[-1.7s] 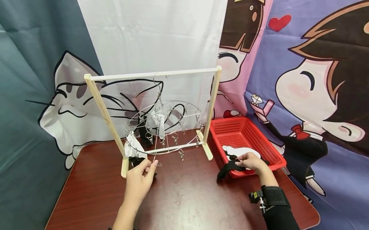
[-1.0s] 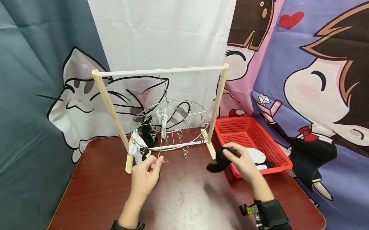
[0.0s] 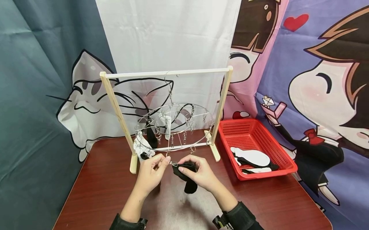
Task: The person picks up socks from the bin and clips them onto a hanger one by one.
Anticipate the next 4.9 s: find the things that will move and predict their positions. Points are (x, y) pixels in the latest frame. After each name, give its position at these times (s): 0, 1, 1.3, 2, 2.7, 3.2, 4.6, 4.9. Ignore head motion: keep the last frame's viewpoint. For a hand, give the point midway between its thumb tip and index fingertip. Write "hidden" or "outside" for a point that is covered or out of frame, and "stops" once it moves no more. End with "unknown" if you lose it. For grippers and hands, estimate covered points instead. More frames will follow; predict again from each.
round metal clip hanger: (173, 124) (173, 123) (172, 122) (178, 125) (177, 125) (181, 123) (176, 125) (175, 125)
black sock: (187, 175) (167, 170) (153, 173) (157, 176) (161, 178) (154, 159) (144, 161) (144, 161)
white sock: (253, 157) (253, 157) (253, 157) (253, 157) (253, 157) (253, 157) (253, 157) (232, 137)
left hand: (163, 163) (156, 156) (144, 154) (166, 158) (162, 159) (164, 161) (164, 166) (162, 166)
right hand: (174, 167) (203, 141) (202, 136) (190, 149) (187, 151) (187, 153) (233, 152) (237, 135)

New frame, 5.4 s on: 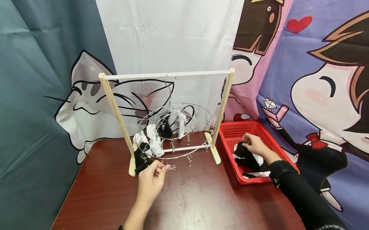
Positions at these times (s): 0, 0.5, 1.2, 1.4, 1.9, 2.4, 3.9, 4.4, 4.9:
black sock: (141, 164) (141, 164) (141, 164) (141, 164) (141, 164) (135, 157) (146, 144) (150, 140) (137, 143)
black sock: (247, 155) (247, 167) (224, 173) (191, 187) (183, 183) (159, 174) (137, 161) (139, 161) (135, 162)
white sock: (257, 159) (245, 157) stops
left hand: (163, 169) (162, 169) (165, 169) (168, 169) (167, 169) (151, 159) (155, 160) (159, 166) (158, 169)
right hand: (239, 144) (233, 156) (206, 159) (188, 171) (177, 167) (201, 139) (180, 159) (186, 154) (235, 144)

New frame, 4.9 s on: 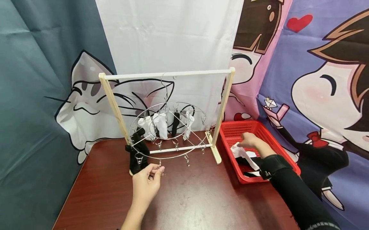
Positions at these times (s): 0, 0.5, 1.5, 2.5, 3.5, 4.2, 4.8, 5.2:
black sock: (137, 160) (137, 160) (137, 160) (137, 160) (137, 160) (131, 148) (140, 149) (140, 145)
white sock: (244, 156) (242, 152) (176, 187) (175, 186) (178, 188) (133, 171) (132, 169) (138, 163)
left hand: (159, 169) (158, 169) (163, 166) (162, 165) (163, 166) (141, 157) (157, 163) (155, 163)
right hand: (235, 143) (235, 142) (172, 176) (172, 175) (171, 171) (190, 148) (181, 159) (181, 158)

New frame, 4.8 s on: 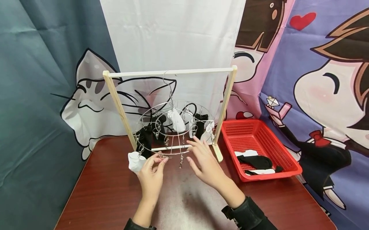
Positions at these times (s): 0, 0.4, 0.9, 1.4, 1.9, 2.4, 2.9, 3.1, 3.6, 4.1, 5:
white sock: (136, 162) (142, 157) (135, 162) (135, 162) (135, 162) (135, 162) (135, 162) (135, 162) (135, 162) (135, 158) (136, 154)
black sock: (257, 162) (257, 162) (257, 162) (242, 155) (229, 149) (185, 174) (181, 176) (181, 176) (184, 176) (159, 170) (147, 164)
right hand: (183, 155) (183, 155) (224, 137) unknown

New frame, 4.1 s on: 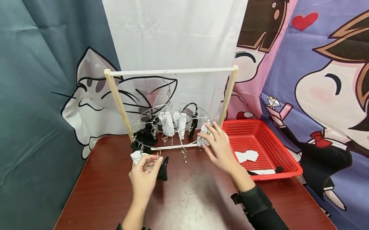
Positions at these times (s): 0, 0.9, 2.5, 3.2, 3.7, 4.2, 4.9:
black sock: (140, 144) (148, 140) (142, 143) stops
black sock: (163, 169) (150, 163) (169, 153) stops
white sock: (247, 156) (247, 156) (247, 156) (247, 156) (249, 153) (256, 152) (199, 179)
left hand: (155, 158) (168, 159) (164, 167) (166, 167) stops
right hand: (197, 140) (182, 153) (235, 149) (244, 148) (238, 155) (238, 150) (193, 166)

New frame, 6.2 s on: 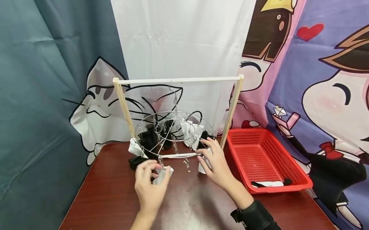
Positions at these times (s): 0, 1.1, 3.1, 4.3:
black sock: (137, 162) (152, 155) (141, 159) (141, 159)
white sock: (163, 175) (153, 165) (148, 165) (148, 165)
black sock: (258, 185) (258, 185) hidden (205, 189)
left hand: (162, 166) (172, 169) (166, 174) (173, 174)
right hand: (193, 155) (182, 161) unknown

